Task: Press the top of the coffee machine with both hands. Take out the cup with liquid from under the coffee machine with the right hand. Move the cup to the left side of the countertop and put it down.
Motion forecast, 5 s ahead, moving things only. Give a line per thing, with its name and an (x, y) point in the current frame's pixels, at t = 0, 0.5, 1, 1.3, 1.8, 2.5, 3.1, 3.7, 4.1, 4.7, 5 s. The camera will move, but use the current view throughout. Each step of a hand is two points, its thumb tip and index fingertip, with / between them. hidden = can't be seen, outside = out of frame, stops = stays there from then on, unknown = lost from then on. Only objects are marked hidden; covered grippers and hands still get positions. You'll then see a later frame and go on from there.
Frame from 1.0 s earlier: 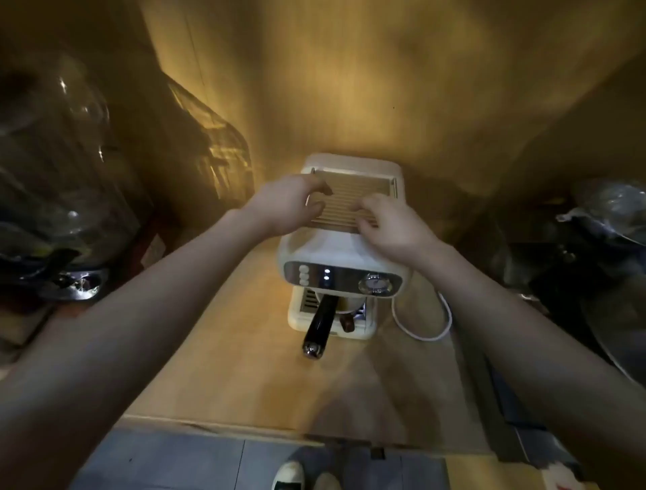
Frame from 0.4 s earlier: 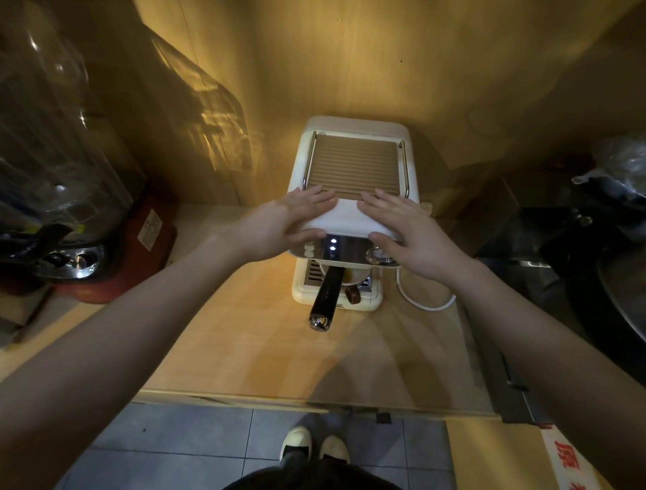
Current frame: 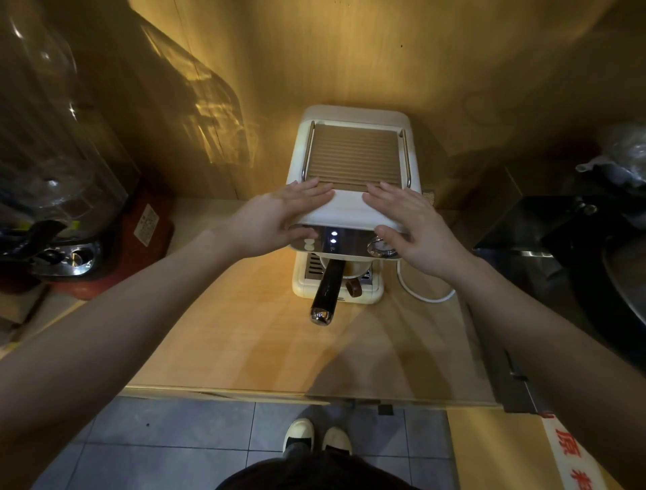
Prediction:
white cup with brown handle: (350, 271) (350, 271) (350, 271) (350, 271) (350, 269) (350, 268) (348, 296) (306, 336) (279, 327) (233, 267) (223, 236)
left hand: (314, 232)/(332, 186) (314, 230)/(330, 188) (318, 229)/(329, 185) (320, 227)/(328, 186) (321, 225)/(326, 188) (321, 224)/(325, 187) (320, 226)/(319, 185) (309, 377)/(279, 312) (283, 368)/(263, 305) (239, 301)/(225, 252) (220, 276)/(203, 247)
right hand: (376, 224)/(364, 194) (375, 224)/(365, 193) (388, 245)/(383, 215) (362, 304)/(368, 287) (354, 281)/(346, 289) (357, 277)/(343, 286) (369, 318)/(366, 338) (335, 352)/(335, 375) (307, 347)/(304, 367) (260, 291)/(250, 309) (250, 262)/(239, 277)

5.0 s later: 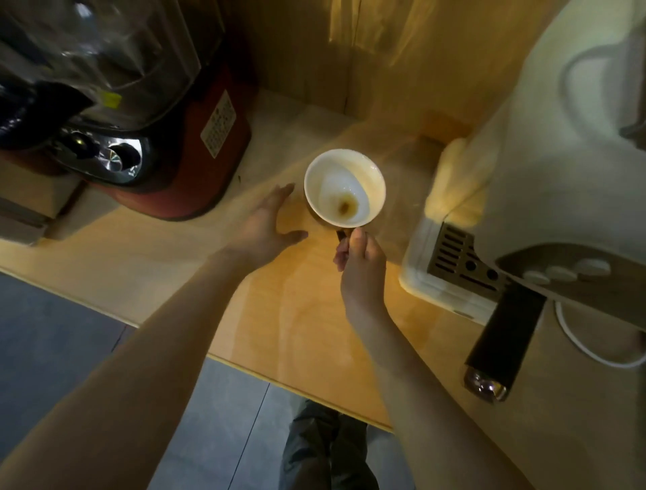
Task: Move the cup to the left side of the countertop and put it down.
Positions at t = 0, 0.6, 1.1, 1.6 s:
white cup with brown handle: (344, 189) (349, 142) (322, 112) (320, 104)
left hand: (306, 233)/(291, 181) (286, 234)/(281, 203) stops
right hand: (358, 230)/(340, 251) (359, 181)/(341, 193) (330, 150)/(310, 157) (322, 140)/(304, 146)

